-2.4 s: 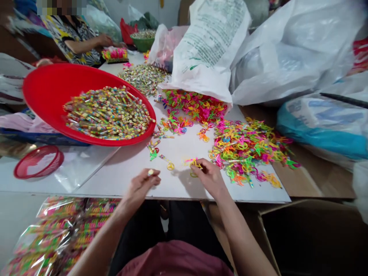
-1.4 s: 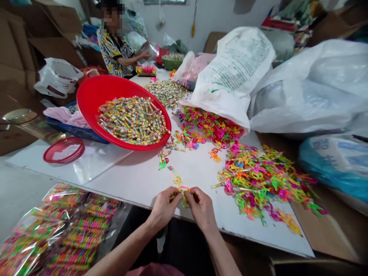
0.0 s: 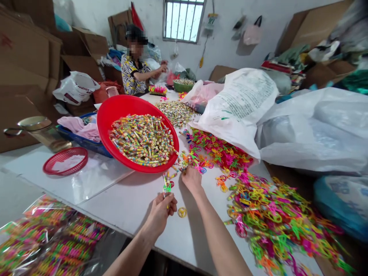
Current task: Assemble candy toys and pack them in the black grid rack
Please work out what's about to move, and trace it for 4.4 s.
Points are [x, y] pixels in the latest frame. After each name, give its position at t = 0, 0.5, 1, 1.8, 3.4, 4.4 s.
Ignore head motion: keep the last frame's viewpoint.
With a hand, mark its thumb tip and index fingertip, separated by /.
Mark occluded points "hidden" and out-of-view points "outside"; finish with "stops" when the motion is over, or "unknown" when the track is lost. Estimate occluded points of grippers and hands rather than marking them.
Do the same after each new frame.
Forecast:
bunch of striped candy tubes: [167, 196] [169, 186] [178, 190] [183, 213] [143, 199] hidden
pink plastic bicycle toy: hidden hidden [203, 186] [208, 218] hidden hidden
green plastic bicycle toy: [167, 187] [167, 187] [167, 187] [167, 187] [167, 199] [170, 200]
left hand: [174, 193]/[173, 198] [181, 186]/[178, 193] [184, 187]/[183, 185] [190, 217]/[190, 214] [153, 200]/[152, 196] unknown
right hand: [186, 171]/[186, 171] [192, 164]/[193, 161] [203, 187]/[202, 180] [211, 217]/[207, 218] [172, 199]/[169, 198] [204, 193]/[202, 195]

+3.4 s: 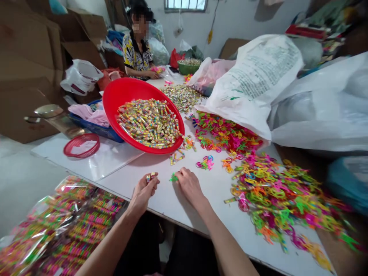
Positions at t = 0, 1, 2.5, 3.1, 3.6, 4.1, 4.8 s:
bunch of striped candy tubes: [151, 177] hidden [188, 208] [187, 190] [187, 178] [189, 186] [193, 200]
multicolored plastic bicycle toy: hidden [208, 183] hidden hidden [210, 185] [206, 195] [204, 200]
right hand: [179, 178]/[175, 178] [209, 172]/[207, 174] unknown

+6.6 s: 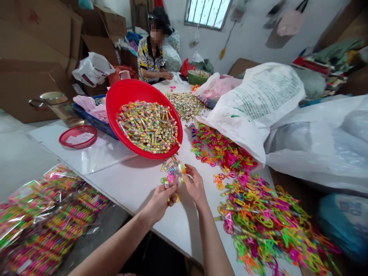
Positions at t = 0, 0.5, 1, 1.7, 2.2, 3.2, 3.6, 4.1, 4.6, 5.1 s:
bunch of striped candy tubes: [168, 186] [171, 183] [176, 206] [173, 199] [178, 205] hidden hidden hidden hidden hidden
orange and lime plastic bicycle toy: [182, 170] [185, 179] [190, 188] [194, 211] [185, 211] [282, 218] hidden hidden hidden hidden
bunch of striped candy tubes: hidden hidden hidden hidden hidden hidden hidden [164, 165] [152, 180] [162, 179]
left hand: [179, 185]/[178, 187] [184, 186]/[181, 188] [182, 193]/[184, 198] [176, 199]/[180, 193] [180, 211]/[179, 207] [194, 181]/[197, 177] [180, 174]/[185, 172] [166, 169]/[167, 164] [156, 178]/[155, 174] [167, 176]/[168, 172]
right hand: [184, 173]/[184, 165] [189, 182]/[186, 174] [191, 190]/[193, 177] [199, 211]/[197, 215] [187, 208]/[185, 216] [272, 215]/[275, 217] [188, 180]/[185, 180] [170, 163]/[175, 165] [169, 169]/[172, 167] [191, 158]/[191, 154]

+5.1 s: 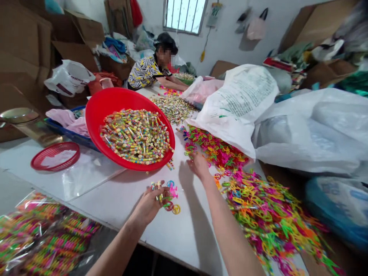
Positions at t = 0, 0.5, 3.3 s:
bunch of striped candy tubes: [159, 192] [166, 192] [171, 211]
green bicycle toy with red wheel: hidden [184, 174] [205, 194]
left hand: [165, 187]/[164, 183] [166, 182]/[173, 181] [178, 207]/[179, 200]
right hand: [186, 163]/[186, 159] [188, 182]/[186, 173] [203, 238]/[200, 231]

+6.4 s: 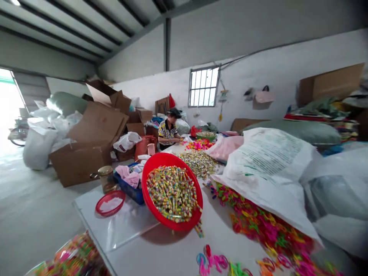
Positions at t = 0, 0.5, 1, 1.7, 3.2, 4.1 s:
bunch of striped candy tubes: hidden outside outside outside [187, 249] hidden
green bicycle toy with red wheel: [239, 271] [239, 271] outside outside hidden hidden
magenta plastic bicycle toy: [219, 262] [219, 262] [219, 262] [219, 262] [219, 262] [205, 269]

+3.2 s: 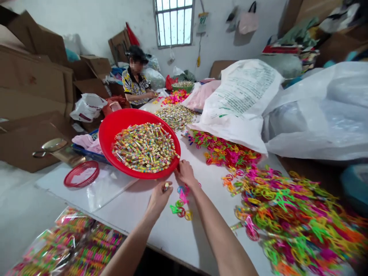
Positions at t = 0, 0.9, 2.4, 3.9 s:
bunch of striped candy tubes: [166, 186] hidden [172, 211] [187, 200]
magenta plastic bicycle toy: [185, 189] [177, 200] [186, 229] hidden
left hand: [172, 187]/[172, 184] [174, 191]/[175, 183] [186, 218]/[183, 216] [195, 198]/[197, 196]
right hand: [175, 171]/[176, 166] [180, 181]/[179, 181] [191, 214]/[195, 221] [211, 164]/[209, 160]

